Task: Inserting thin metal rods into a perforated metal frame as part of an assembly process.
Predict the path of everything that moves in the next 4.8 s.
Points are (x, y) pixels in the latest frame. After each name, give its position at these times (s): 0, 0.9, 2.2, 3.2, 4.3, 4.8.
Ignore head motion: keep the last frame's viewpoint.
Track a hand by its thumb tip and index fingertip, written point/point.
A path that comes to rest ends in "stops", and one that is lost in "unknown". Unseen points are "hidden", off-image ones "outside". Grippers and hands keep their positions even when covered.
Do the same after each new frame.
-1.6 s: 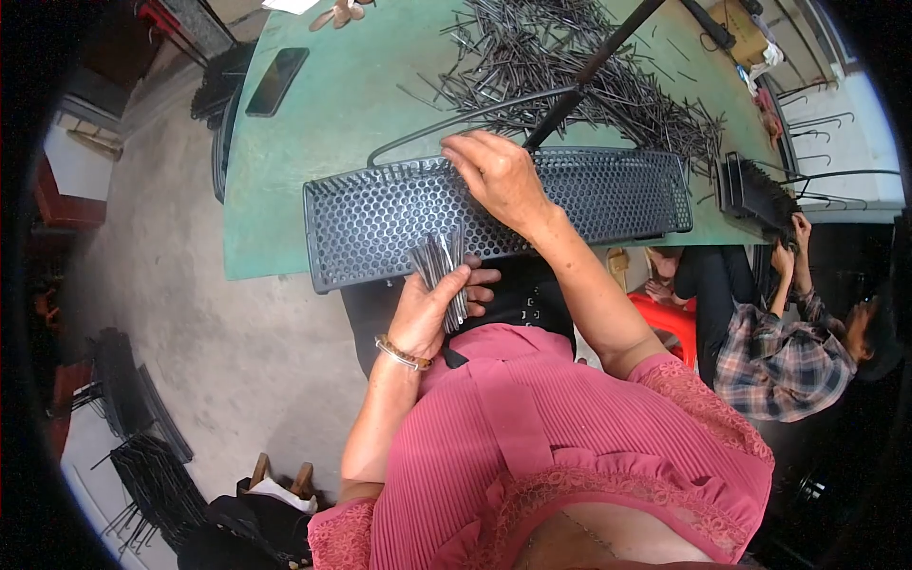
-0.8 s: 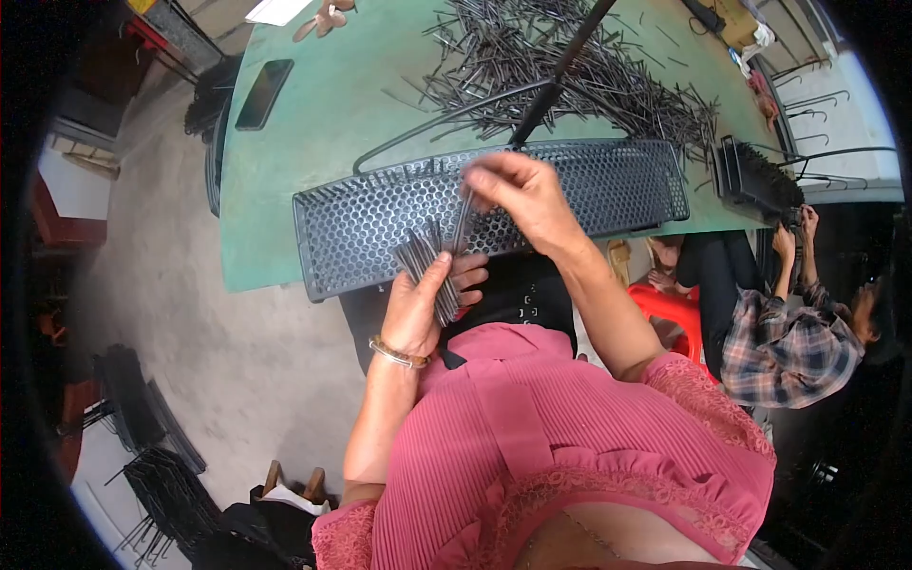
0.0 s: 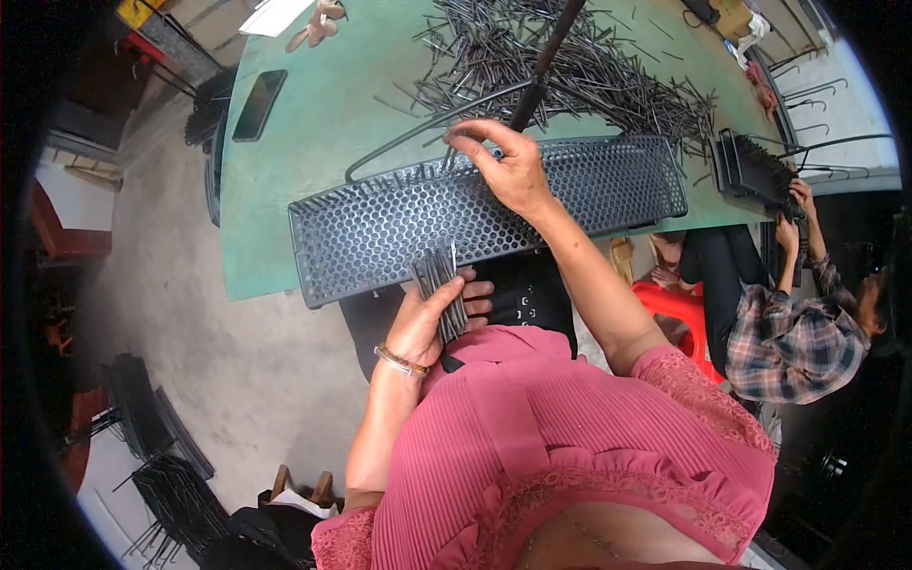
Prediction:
left hand: (458, 278)/(472, 277) (457, 273)/(471, 270) (461, 261)/(473, 253) (461, 267)/(480, 263) (467, 271)/(485, 267) (471, 272)/(490, 266)
right hand: (460, 143)/(455, 130) (457, 167)/(446, 148) (466, 226)/(461, 222) (486, 146)/(482, 136) (477, 156)/(472, 139) (472, 157)/(467, 144)

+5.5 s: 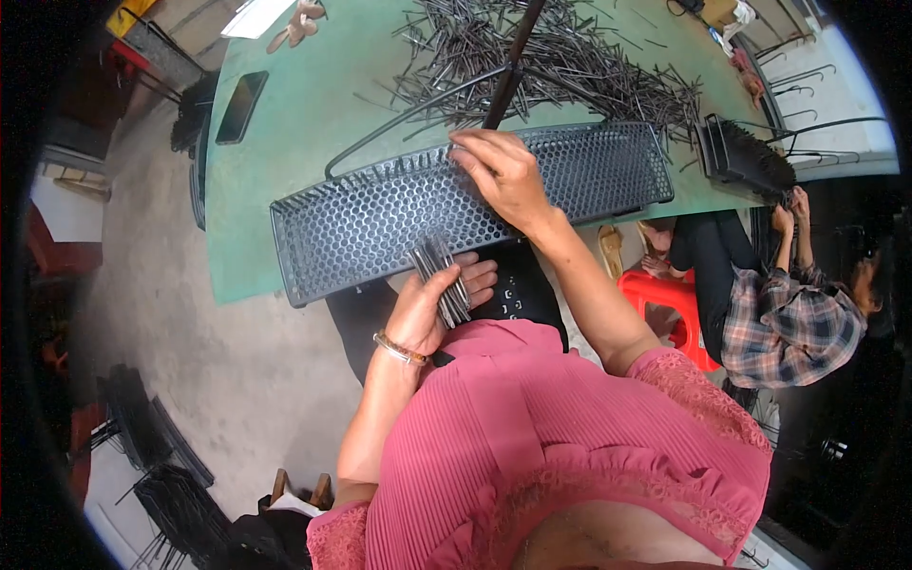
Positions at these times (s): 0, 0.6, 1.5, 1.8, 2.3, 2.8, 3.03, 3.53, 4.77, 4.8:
right hand: (463, 155)/(461, 139) (464, 227)/(455, 222) (481, 133)/(478, 121) (483, 135)/(477, 122) (479, 147)/(473, 126) (477, 149)/(475, 128) (464, 215)/(466, 203) (493, 189)/(485, 185) (505, 135)/(504, 120) (505, 135)/(503, 120)

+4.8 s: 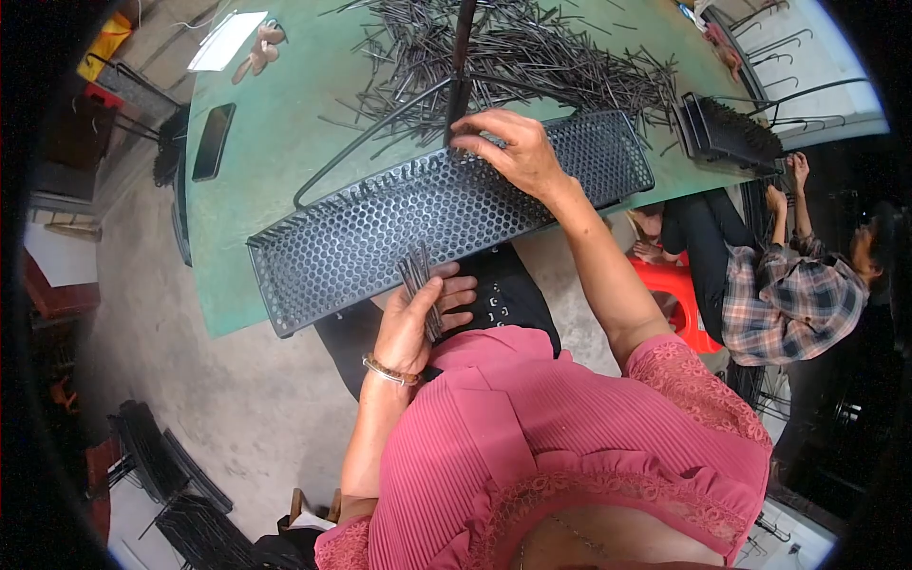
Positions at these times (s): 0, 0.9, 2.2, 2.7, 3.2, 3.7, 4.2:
bundle of thin metal rods: (420, 289) (423, 291) (442, 285) (447, 289) (446, 287) (447, 287) (443, 274)
left hand: (437, 278)/(454, 269) (439, 278)/(456, 272) (454, 274)/(476, 263) (457, 278)/(468, 268) (453, 276)/(467, 271) (455, 280)/(472, 271) (455, 268)/(472, 257)
right hand: (466, 142)/(462, 127) (458, 151)/(454, 133) (507, 135)/(500, 122) (495, 125)/(487, 112) (490, 123)/(479, 111) (488, 148)/(481, 132) (455, 243)/(447, 230)

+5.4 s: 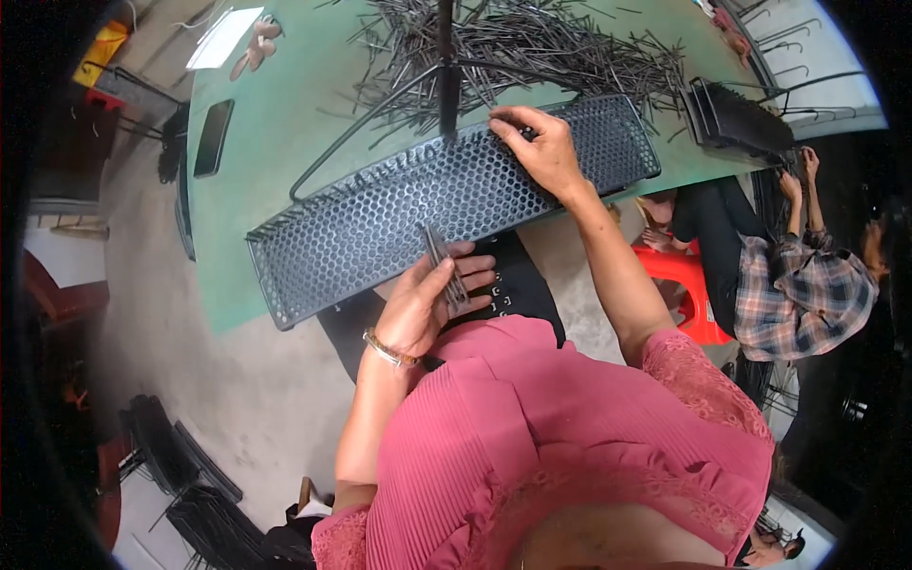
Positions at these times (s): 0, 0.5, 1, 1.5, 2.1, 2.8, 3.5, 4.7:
bundle of thin metal rods: (445, 268) (428, 286) (346, 303) (339, 326) (337, 320) (335, 325) (308, 320) hidden
left hand: (449, 257)/(469, 249) (430, 271)/(456, 264) (344, 297)/(375, 280) (336, 320)/(363, 298) (335, 312)/(362, 291) (333, 314)/(358, 293) (309, 309)/(334, 289) (316, 323)/(328, 302)
right hand: (498, 126)/(498, 114) (414, 256)/(410, 247) (324, 232)/(318, 217) (239, 231)/(227, 218) (241, 222)/(234, 212) (250, 241)/(240, 233) (287, 302)/(296, 298) (268, 242)/(257, 232)

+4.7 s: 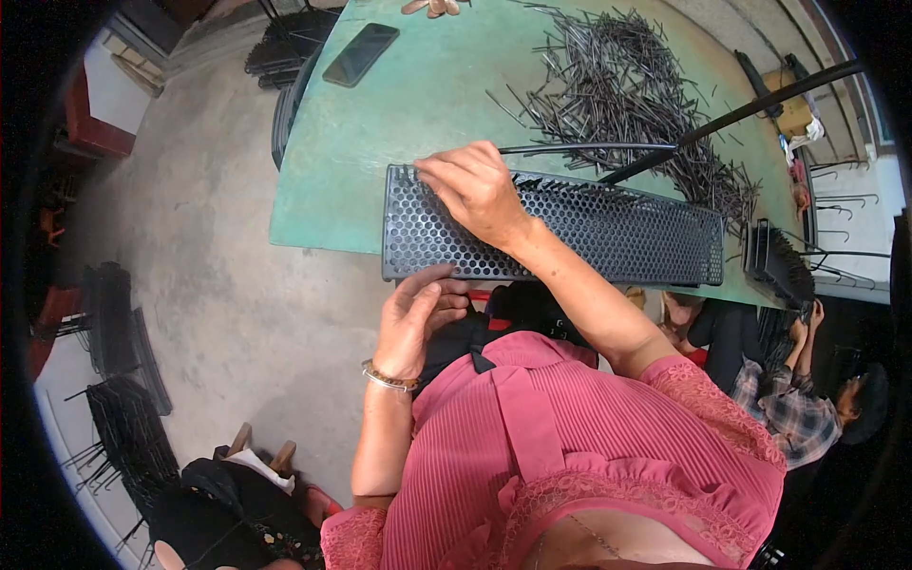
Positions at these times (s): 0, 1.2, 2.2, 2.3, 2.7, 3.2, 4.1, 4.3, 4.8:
handful of dark metal rods: hidden (595, 106) (567, 78) (557, 74) (561, 48) (521, 50) (529, 31) (543, 27) (540, 21)
thin metal rod: hidden hidden hidden hidden (616, 81) (618, 97) stops
left hand: (438, 283)/(449, 268) (577, 102)/(570, 97) (586, 84)/(575, 93) (571, 83)/(559, 94) (576, 68)/(566, 48) (528, 29)/(530, 36) (548, 40)/(536, 36) (562, 47)/(553, 43) (564, 35)/(559, 42)
right hand: (430, 180)/(428, 165) (621, 115)/(634, 121) (568, 86)/(570, 91) (563, 81)/(564, 87) (627, 86)/(618, 88) (626, 104)/(616, 106) (629, 110)/(620, 115) stops

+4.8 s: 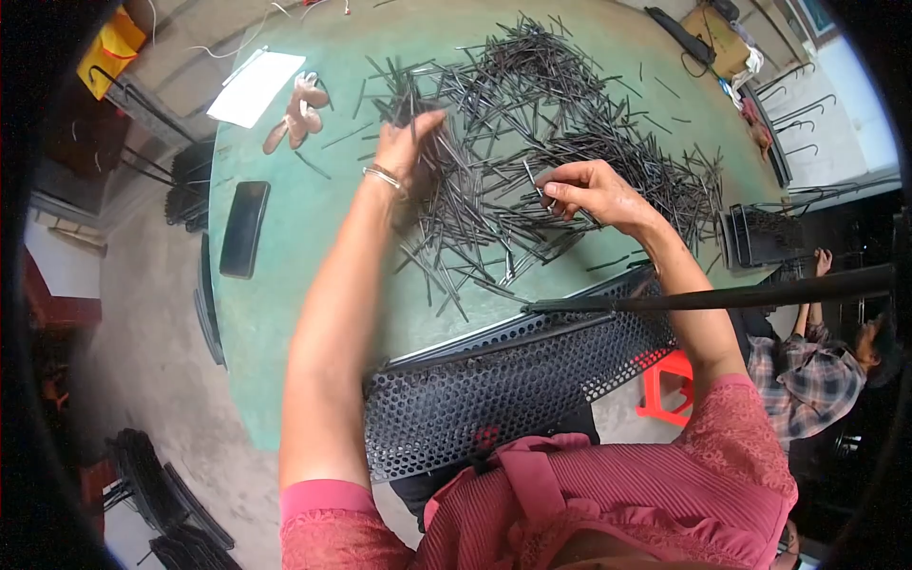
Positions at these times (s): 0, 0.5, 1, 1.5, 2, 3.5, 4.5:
handful of dark metal rods: (405, 108) (392, 149) (387, 134) (347, 150) (292, 216) (415, 432) (250, 464)
thin metal rod: (534, 182) (538, 185) (555, 166) hidden hidden hidden hidden
left hand: (439, 114)/(437, 122) (424, 168)/(416, 146) (412, 133)/(417, 132) (383, 126)/(380, 137) (324, 225)/(305, 209) (437, 408)/(432, 374) (249, 449)/(242, 441)
right hand: (550, 189)/(540, 188) (557, 175)/(546, 176) (572, 164)/(557, 162) (646, 336)/(645, 317) (567, 424)/(562, 416) (481, 466)/(484, 458) (363, 404)/(361, 383)

